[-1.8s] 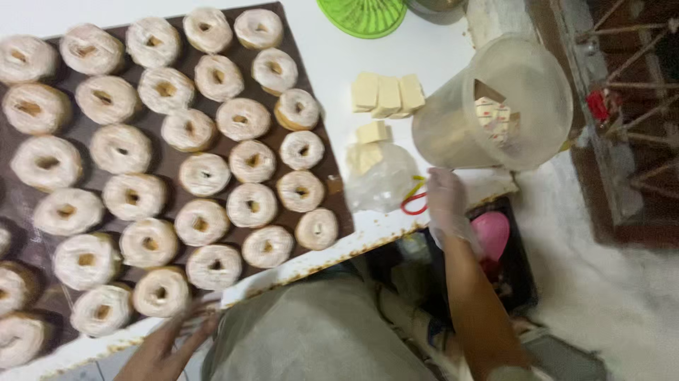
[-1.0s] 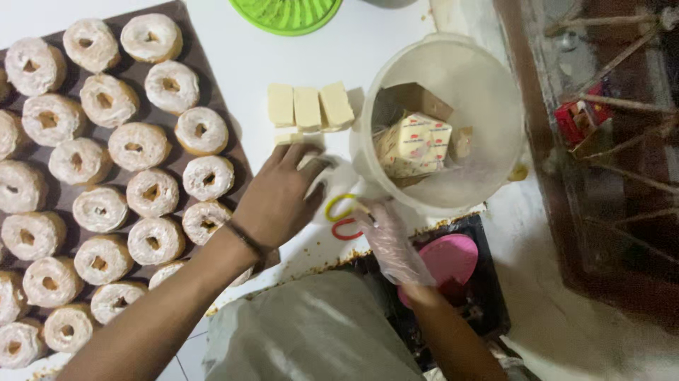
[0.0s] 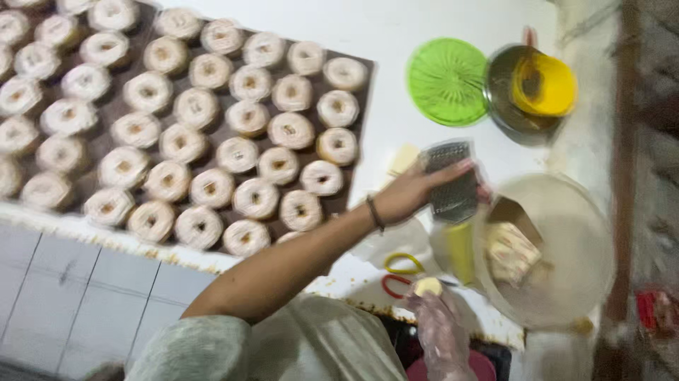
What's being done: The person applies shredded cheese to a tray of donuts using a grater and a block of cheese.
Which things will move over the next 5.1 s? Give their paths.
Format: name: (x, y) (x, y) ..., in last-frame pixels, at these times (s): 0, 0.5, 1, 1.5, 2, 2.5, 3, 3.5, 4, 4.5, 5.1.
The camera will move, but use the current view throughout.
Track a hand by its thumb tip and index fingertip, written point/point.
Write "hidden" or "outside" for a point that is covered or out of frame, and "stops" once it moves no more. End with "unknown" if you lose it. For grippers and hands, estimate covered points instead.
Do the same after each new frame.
metal grater with yellow handle: (453, 196) (324, 262) (285, 237) (274, 227) (305, 204) (328, 191) (321, 182) (322, 187) (338, 192) (343, 204) (341, 206)
small leftover piece of cheese: (428, 287) (379, 264) (338, 232) hidden hidden hidden hidden hidden hidden hidden hidden
left hand: (464, 165)/(473, 177) (312, 224)/(334, 233) (278, 277)/(286, 256) (259, 269)/(261, 261) (291, 243)/(303, 226) (317, 238)/(327, 222) (319, 226)/(322, 205) (315, 233)/(323, 205) (343, 238)/(339, 215) (345, 249)/(342, 230) (344, 246)/(340, 227)
right hand: (430, 291)/(422, 281) (376, 269)/(379, 251) (335, 236)/(340, 225) (270, 233)/(269, 219) (311, 216)/(300, 208) (321, 189)/(318, 181) (348, 190)/(346, 186) (338, 182)/(343, 169) (324, 206)/(322, 198) (342, 193)/(346, 192) (345, 194)/(343, 192)

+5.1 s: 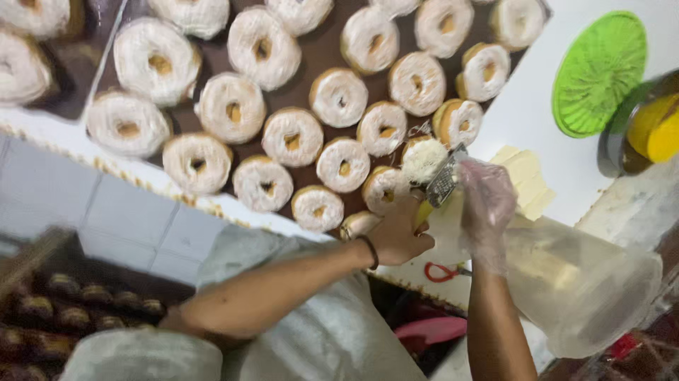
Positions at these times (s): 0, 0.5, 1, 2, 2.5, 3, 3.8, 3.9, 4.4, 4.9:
metal grater with yellow handle: (442, 182) (441, 179) (445, 178) (455, 183) (450, 181) (445, 184) (289, 217) (309, 208) (595, 281) (441, 180)
left hand: (429, 240)/(426, 206) (426, 235)/(423, 201) (429, 242)/(422, 209) (430, 244)/(429, 208) (426, 238)/(425, 206) (429, 248)/(425, 203) (314, 280)/(287, 242) (338, 275)/(311, 241) (516, 319)/(530, 288) (438, 243)/(418, 225)
right hand: (462, 176)/(464, 173) (462, 158)/(456, 160) (467, 175)/(468, 173) (480, 173)/(478, 178) (476, 169)/(473, 163) (440, 218)/(441, 210) (433, 150)/(424, 141) (433, 156)/(443, 122) (604, 222)/(590, 170) (490, 231)/(506, 218)

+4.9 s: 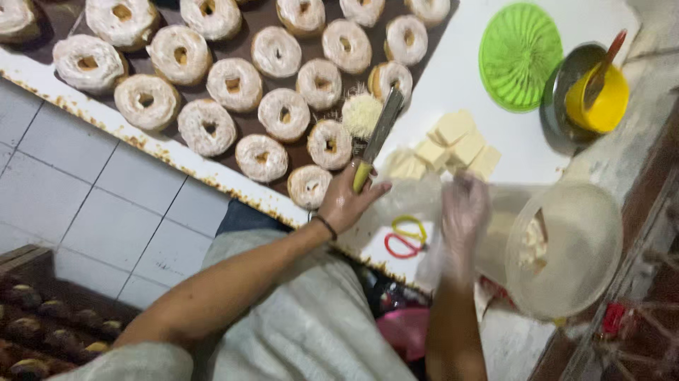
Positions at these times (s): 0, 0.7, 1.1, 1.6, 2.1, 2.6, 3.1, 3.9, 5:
metal grater with yellow handle: (380, 129) (301, 121) (327, 136) (342, 108) (333, 94) (341, 106) (345, 116) (349, 110) (302, 69)
thick block of cheese: (432, 152) (454, 134) (400, 129) (338, 93) (328, 88) (363, 56) (353, 80) (381, 65) (358, 92)
left hand: (388, 186)/(371, 177) (307, 176)/(305, 161) (309, 184)/(307, 166) (328, 148)/(333, 136) (331, 143)/(322, 136) (329, 157)/(320, 145) (336, 166)/(330, 147) (332, 164)/(328, 146) (288, 122)/(286, 103)
right hand: (443, 183)/(455, 171) (472, 148)/(462, 132) (405, 148)/(428, 118) (331, 118)/(369, 92) (328, 116)/(343, 86) (356, 75)/(378, 60) (352, 99)/(366, 80) (373, 81)/(398, 63) (349, 96)/(361, 88)

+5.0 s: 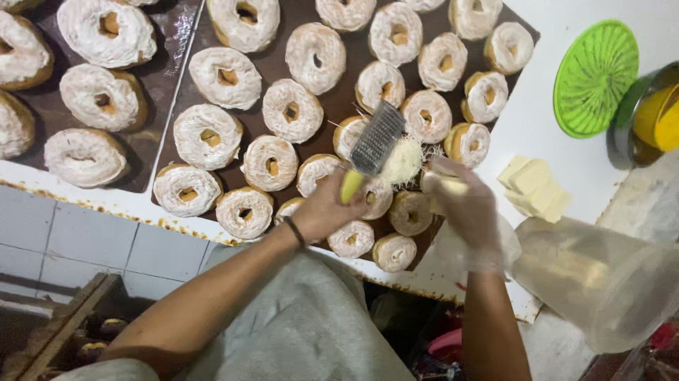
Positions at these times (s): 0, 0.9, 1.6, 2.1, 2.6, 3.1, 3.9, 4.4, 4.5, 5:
metal grater with yellow handle: (375, 145) (367, 180) (364, 160) (363, 170) (360, 162) (362, 155) (349, 144) (286, 134) (285, 144) (275, 200)
thick block of cheese: (446, 185) (381, 170) (378, 125) (374, 147) (372, 162) (365, 174) (438, 153) (382, 166) (367, 172) (366, 201)
left hand: (366, 208)/(357, 178) (378, 231)/(364, 201) (362, 218)/(353, 190) (369, 224)/(355, 210) (371, 228)/(354, 199) (372, 227)/(357, 193) (346, 211)/(329, 171) (297, 204)/(281, 161) (298, 207)/(280, 170) (295, 259)/(280, 228)
right hand: (429, 179)/(437, 162) (374, 175)/(393, 152) (369, 128)/(377, 115) (367, 153)/(372, 144) (368, 167)/(370, 156) (365, 186)/(363, 190) (462, 145)/(458, 133) (359, 167)/(367, 148) (344, 167)/(353, 149) (357, 191)/(359, 168)

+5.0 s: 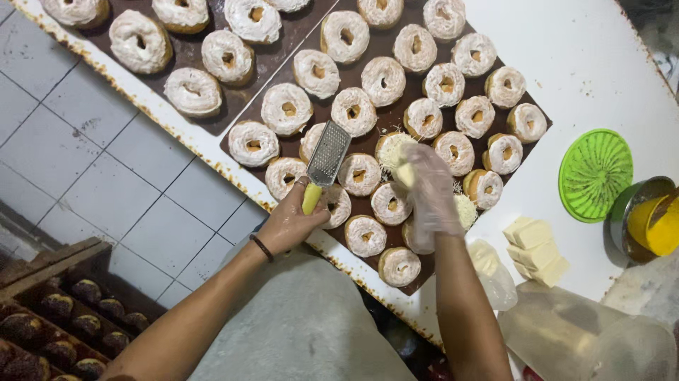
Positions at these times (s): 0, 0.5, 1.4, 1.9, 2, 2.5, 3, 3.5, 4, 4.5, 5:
metal grater with yellow handle: (326, 160) (342, 171) (336, 103) (344, 113) (337, 109) (340, 107) (340, 106) (350, 109) (357, 122) (341, 95) (273, 54)
thick block of cheese: (404, 175) (371, 186) (333, 92) (366, 68) (350, 77) (365, 68) (358, 69) (374, 77) (381, 88) (378, 108) (354, 110)
left hand: (327, 213)/(317, 188) (323, 216)/(324, 182) (329, 148)/(322, 136) (322, 154)/(317, 149) (322, 147)/(321, 136) (317, 150)/(318, 137) (319, 145)/(324, 127) (323, 151)/(326, 140) (331, 161)/(331, 150) (317, 132)/(323, 115) (253, 106)/(257, 90)
right hand: (405, 158)/(402, 151) (364, 189)/(376, 168) (324, 91)/(336, 73) (356, 67)/(363, 57) (340, 77)/(345, 67) (353, 65)/(361, 60) (347, 62)/(355, 52) (359, 79)/(371, 73) (369, 85)/(378, 76) (367, 104)/(376, 91) (336, 103)/(348, 92)

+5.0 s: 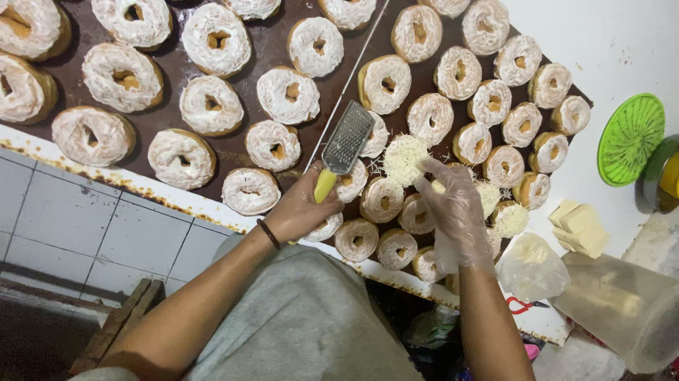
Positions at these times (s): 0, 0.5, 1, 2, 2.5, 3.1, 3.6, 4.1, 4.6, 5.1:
metal grater with yellow handle: (346, 144) (376, 163) (361, 152) (368, 158) (370, 156) (386, 163) (351, 141) (312, 142) (358, 229) (354, 254)
thick block of cheese: (437, 186) (394, 164) (363, 150) (372, 164) (378, 159) (399, 136) (404, 162) (383, 176) (374, 243) (366, 272)
left hand: (341, 206)/(335, 182) (377, 218)/(368, 188) (371, 205)/(359, 183) (376, 212)/(367, 182) (381, 208)/(368, 185) (385, 214)/(373, 177) (353, 202)/(347, 179) (322, 203)/(311, 176) (355, 289)/(347, 253) (366, 311)/(357, 268)
right hand: (418, 181)/(424, 163) (377, 173)/(392, 137) (355, 146)/(357, 125) (358, 157)/(364, 144) (360, 153)/(369, 143) (383, 124)/(393, 114) (393, 155)/(398, 138) (368, 168)/(372, 150) (351, 252)/(374, 218) (355, 285)/(362, 243)

